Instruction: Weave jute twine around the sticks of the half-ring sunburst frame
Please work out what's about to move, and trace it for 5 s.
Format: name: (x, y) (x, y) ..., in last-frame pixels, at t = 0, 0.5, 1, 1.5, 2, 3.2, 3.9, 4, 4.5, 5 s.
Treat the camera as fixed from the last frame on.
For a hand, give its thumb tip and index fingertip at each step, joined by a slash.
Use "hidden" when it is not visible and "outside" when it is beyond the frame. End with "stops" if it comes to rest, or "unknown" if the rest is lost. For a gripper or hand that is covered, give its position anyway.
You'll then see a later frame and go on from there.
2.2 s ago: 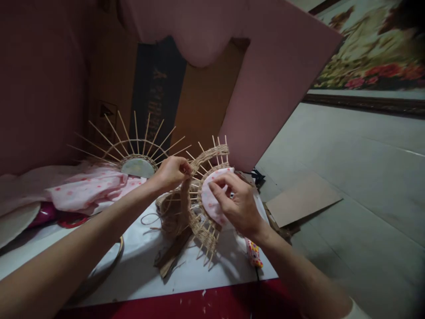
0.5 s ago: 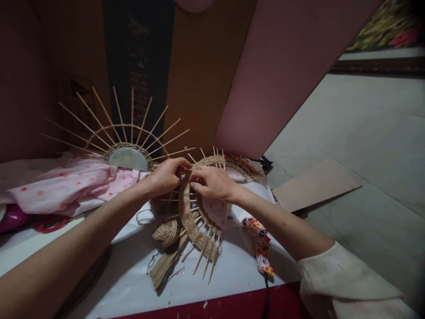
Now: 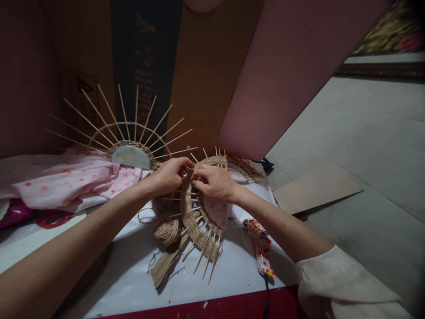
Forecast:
right hand: (197, 181)/(192, 182) (197, 181)/(194, 184) (194, 183)/(199, 186) (193, 187)/(199, 190) (192, 187)/(194, 189) (198, 181)/(198, 189) (198, 185)/(191, 183) (197, 185)/(191, 184) (204, 184)/(198, 179) (223, 184)/(221, 188)

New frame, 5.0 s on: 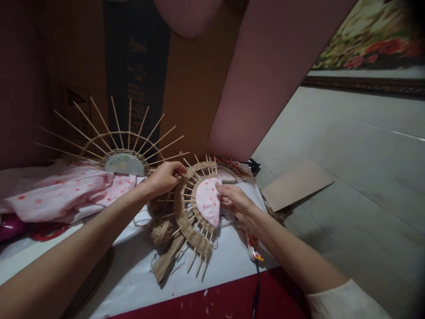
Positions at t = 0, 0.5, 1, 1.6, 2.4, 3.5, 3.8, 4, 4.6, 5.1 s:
half-ring sunburst frame with pink fabric center: (199, 205) (209, 202) (228, 187) (226, 189) (218, 191) stops
left hand: (180, 180)/(187, 176) (183, 160)/(183, 150) (209, 161)/(195, 149) (194, 162)/(189, 158) (186, 165)/(182, 170) (197, 175)/(194, 172) (197, 174)/(195, 171) (197, 173)/(194, 171) (194, 172)/(193, 167) (194, 172)/(194, 166)
right hand: (214, 184)/(213, 189) (231, 183)/(233, 175) (262, 171)/(269, 162) (266, 173)/(271, 164) (255, 174)/(258, 166) (258, 177)/(260, 168) (258, 178)/(260, 169) stops

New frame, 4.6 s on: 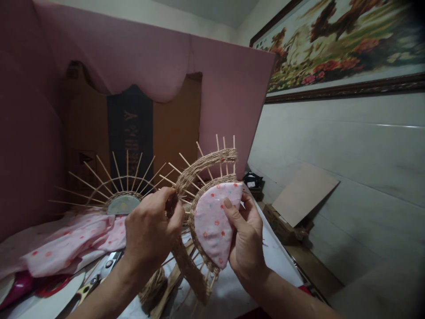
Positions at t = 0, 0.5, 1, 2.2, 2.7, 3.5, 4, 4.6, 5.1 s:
half-ring sunburst frame with pink fabric center: (200, 219) (200, 219) (198, 221) (200, 219) (202, 218) (207, 212) (218, 205) (218, 208) (218, 204)
left hand: (178, 202)/(178, 198) (178, 202)/(179, 197) (176, 203)/(177, 199) (180, 200)/(181, 195) (166, 187)/(168, 182) (175, 200)/(181, 201) (169, 200)/(178, 194) (175, 207)/(178, 197) (167, 204)/(170, 200)
right hand: (228, 201)/(233, 191) (229, 200)/(234, 190) (226, 202)/(231, 195) (228, 199)/(231, 192) (230, 195)/(233, 189) (234, 190)/(237, 186) (242, 184)/(243, 182) (237, 186)/(239, 183) (241, 182)/(242, 179)

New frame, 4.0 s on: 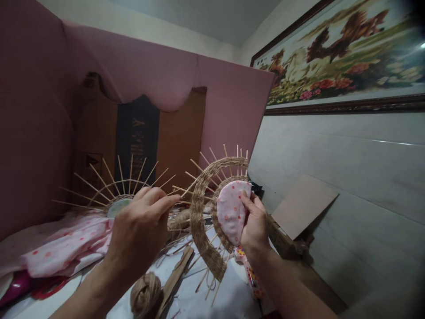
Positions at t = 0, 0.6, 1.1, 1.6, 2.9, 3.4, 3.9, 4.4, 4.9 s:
half-ring sunburst frame with pink fabric center: (218, 212) (218, 215) (218, 211) (217, 209) (213, 219) (213, 219) (213, 214) (212, 213) (209, 216)
left hand: (172, 203)/(181, 199) (178, 211)/(181, 202) (170, 208)/(173, 205) (160, 204)/(164, 206) (178, 216)/(186, 212) (176, 214)/(179, 212) (170, 203)/(173, 201) (168, 203)/(167, 205) (175, 208)/(182, 201)
right hand: (242, 192)/(243, 190) (237, 194)/(239, 190) (241, 190)/(242, 187) (241, 189)/(245, 185) (234, 193)/(233, 190) (234, 193)/(233, 189) (236, 191)/(238, 186) (236, 192)/(237, 187) (233, 194)/(235, 189)

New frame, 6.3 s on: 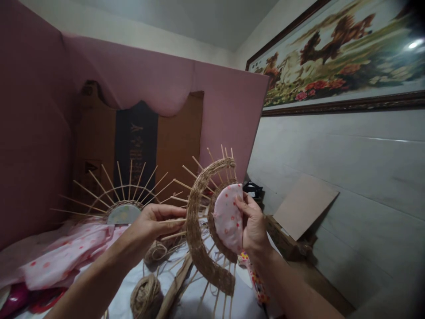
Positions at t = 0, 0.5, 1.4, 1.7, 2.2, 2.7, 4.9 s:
half-ring sunburst frame with pink fabric center: (214, 220) (218, 213) (220, 210) (222, 214) (223, 214) (224, 207) hidden
left hand: (188, 224)/(194, 214) (176, 216)/(183, 216) (182, 221)/(190, 219) (184, 224)/(195, 220) (197, 225)/(203, 215) (192, 225)/(198, 223) (206, 235)/(215, 238)
right hand: (236, 196)/(236, 192) (240, 194)/(242, 191) (244, 192)/(247, 190) (241, 194)/(243, 192) (242, 196)/(244, 193) (248, 193)/(250, 191) unknown

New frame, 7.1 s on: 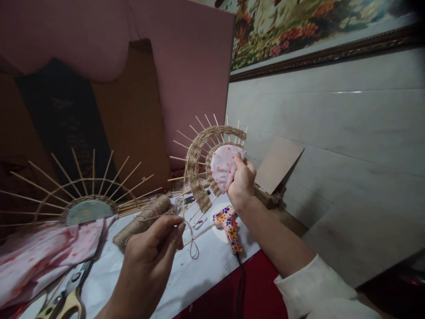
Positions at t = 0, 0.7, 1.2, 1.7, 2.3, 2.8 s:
half-ring sunburst frame with pink fabric center: (213, 162) (204, 171) (199, 165) (191, 154) (181, 156) (192, 159)
left hand: (183, 232)/(186, 226) (187, 233)/(195, 243) (183, 224)/(187, 215) (165, 209)/(167, 201) (149, 196)/(149, 205) (140, 204)/(142, 210)
right hand: (239, 151)/(237, 155) (225, 159)/(225, 159) (219, 156)/(217, 157) (217, 148)/(214, 150) (212, 150)/(208, 151) (153, 177)/(166, 176)

